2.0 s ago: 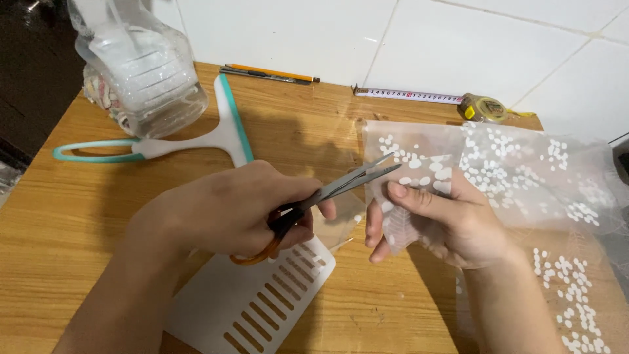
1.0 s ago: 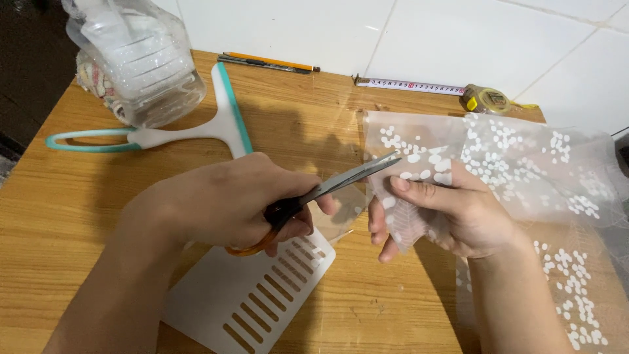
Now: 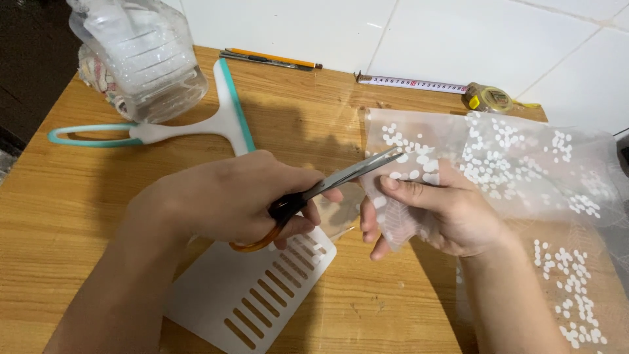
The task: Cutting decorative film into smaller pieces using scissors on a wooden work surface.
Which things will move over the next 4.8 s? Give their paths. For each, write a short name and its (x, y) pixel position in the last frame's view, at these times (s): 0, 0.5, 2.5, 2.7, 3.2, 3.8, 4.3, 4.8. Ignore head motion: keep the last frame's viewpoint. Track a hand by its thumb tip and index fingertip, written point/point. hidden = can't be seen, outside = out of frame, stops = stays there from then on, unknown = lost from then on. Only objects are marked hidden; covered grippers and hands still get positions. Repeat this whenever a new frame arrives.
orange and black handled scissors: (307, 196) (310, 194) hidden (302, 177) (295, 148) (292, 109) (256, 137) (256, 137)
small piece of dotted frosted film: (401, 195) (393, 198) (492, 175) (489, 160) (489, 174) (495, 191) (437, 184) (434, 187)
left hand: (285, 213)/(290, 229) (310, 223)/(304, 223) unknown
right hand: (386, 185)/(368, 202) (377, 190)/(352, 202) (561, 121)/(513, 105) (551, 103)/(518, 103) (570, 110)/(498, 108) (583, 132)/(499, 127) (495, 126)/(436, 124) (504, 126)/(430, 130)

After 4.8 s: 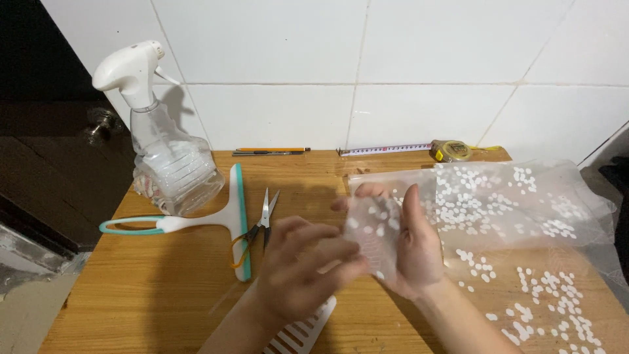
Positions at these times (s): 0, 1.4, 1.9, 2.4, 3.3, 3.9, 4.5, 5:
orange and black handled scissors: (262, 223) (262, 223) (262, 223) (262, 223) (262, 223) (264, 216) (273, 220) (294, 196)
small piece of dotted frosted film: (374, 236) (341, 254) (341, 254) (352, 260) (347, 257) (363, 211) (381, 221) (389, 207)
left hand: (347, 258)/(361, 263) (324, 237)/(321, 221) (325, 235)/(311, 193) (331, 245)/(321, 208) (324, 235)/(314, 216) (280, 235)/(273, 231) (257, 245)/(260, 239) (297, 227)/(289, 203)
right hand: (412, 188)/(365, 198) (333, 280)/(316, 274) (343, 269)/(310, 250) (356, 259)/(330, 257) (339, 261)/(313, 265) (354, 216)/(346, 223) (370, 233)/(347, 244) (383, 218)/(367, 227)

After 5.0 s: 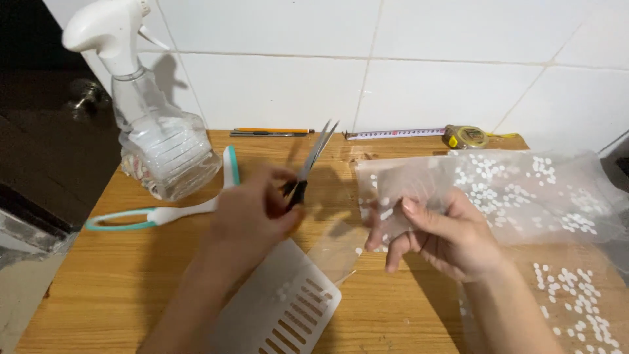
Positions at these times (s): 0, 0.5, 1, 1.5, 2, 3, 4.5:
orange and black handled scissors: (301, 181) (309, 214) (303, 224) stops
small piece of dotted frosted film: (411, 197) (397, 199) (394, 203) (393, 204) (386, 204) (382, 206) (365, 216)
left hand: (303, 215)/(294, 188) (287, 249)/(316, 202) (283, 240)/(311, 210) (272, 241)/(309, 213) (279, 241)/(314, 213) (281, 238)/(315, 222) (283, 240)/(318, 210)
right hand: (403, 210)/(384, 219) (393, 212)/(374, 226) (388, 219)/(370, 231) (387, 218)/(371, 232) (379, 220)/(362, 233) (372, 218)/(356, 233) (358, 225)/(344, 237)

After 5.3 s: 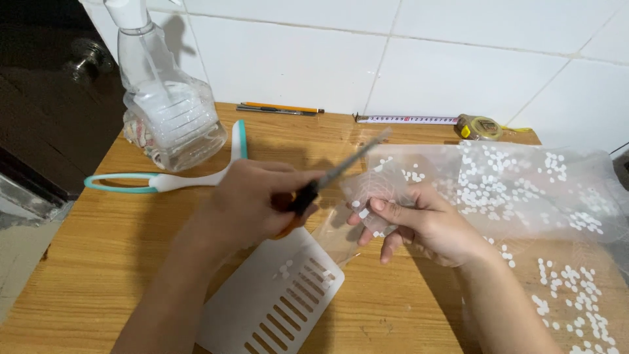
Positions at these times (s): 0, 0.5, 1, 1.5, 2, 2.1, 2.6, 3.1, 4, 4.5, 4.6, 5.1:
orange and black handled scissors: (314, 188) (281, 161) (307, 159) (304, 158) (339, 198) (341, 199) (311, 167) (323, 171) (325, 195) (322, 203) stops
small piece of dotted frosted film: (378, 197) (394, 185) (388, 180) (372, 192) (375, 249) (379, 252) (385, 232) (377, 237) (426, 187) stops
left hand: (309, 206)/(326, 178) (279, 185)/(278, 157) (336, 187)/(322, 153) (336, 189)/(316, 159) (345, 232)/(346, 204) (346, 229)/(348, 204) (338, 207)/(325, 168) (343, 208)/(334, 178) (331, 220)/(338, 184) (321, 220)/(337, 190) (322, 221)/(338, 193) (309, 219)/(333, 199)
right hand: (371, 207)/(356, 222) (393, 187)/(364, 193) (402, 192)/(399, 148) (346, 241)/(376, 156) (369, 243)/(347, 246) (361, 248)/(338, 248) (374, 230)/(343, 180) (366, 239)/(341, 178) (419, 186)/(408, 191) (424, 185)/(411, 188) stops

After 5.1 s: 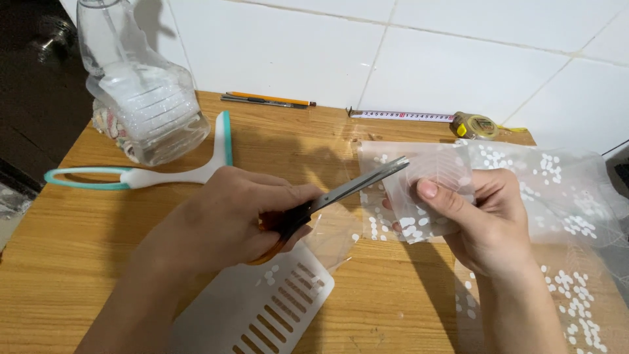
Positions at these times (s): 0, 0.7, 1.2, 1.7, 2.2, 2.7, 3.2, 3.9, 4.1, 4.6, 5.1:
orange and black handled scissors: (311, 207) (308, 207) (308, 207) (309, 206) (309, 206) (307, 202) (316, 171) (320, 178) (342, 204) (326, 187) (322, 192)
small piece of dotted frosted film: (428, 192) (421, 194) (418, 194) (412, 196) (405, 199) (405, 197) (378, 212) (369, 233) (389, 258) (376, 239) (387, 225)
left hand: (297, 223)/(324, 202) (298, 224)/(318, 208) (286, 222)/(314, 217) (281, 223)/(314, 216) (281, 223)/(320, 217) (295, 218)/(321, 197) (341, 208)/(335, 157) (343, 211)/(341, 171) (362, 238)/(362, 195) (354, 217)/(352, 179) (354, 217)/(345, 191)
right hand: (422, 191)/(410, 188) (417, 193)/(432, 220) (413, 193)/(412, 207) (406, 193)/(424, 223) (399, 197)/(393, 208) (401, 197)/(401, 209) (372, 199)/(364, 204) (412, 209)/(382, 224) (404, 226)/(349, 241) (383, 240)/(390, 238) (389, 228)/(400, 232)

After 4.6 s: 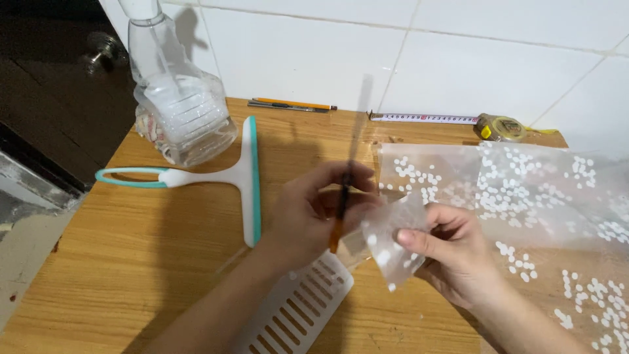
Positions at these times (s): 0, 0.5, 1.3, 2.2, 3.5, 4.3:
orange and black handled scissors: (346, 187) (343, 192) (353, 201) (350, 197) (364, 209) (360, 202)
small piece of dotted frosted film: (395, 239) (406, 225) (409, 237) (412, 240) (405, 260) (400, 256)
left hand: (373, 216)/(372, 179) (373, 216)/(364, 191) (381, 219)/(372, 200) (386, 219)/(369, 206) (392, 244)/(381, 215) (389, 251)/(375, 212)
right hand: (402, 240)/(409, 238) (408, 229)/(419, 233) (421, 245)/(374, 219) (419, 237)/(374, 239) (442, 212)/(363, 233) (403, 252)/(363, 238)

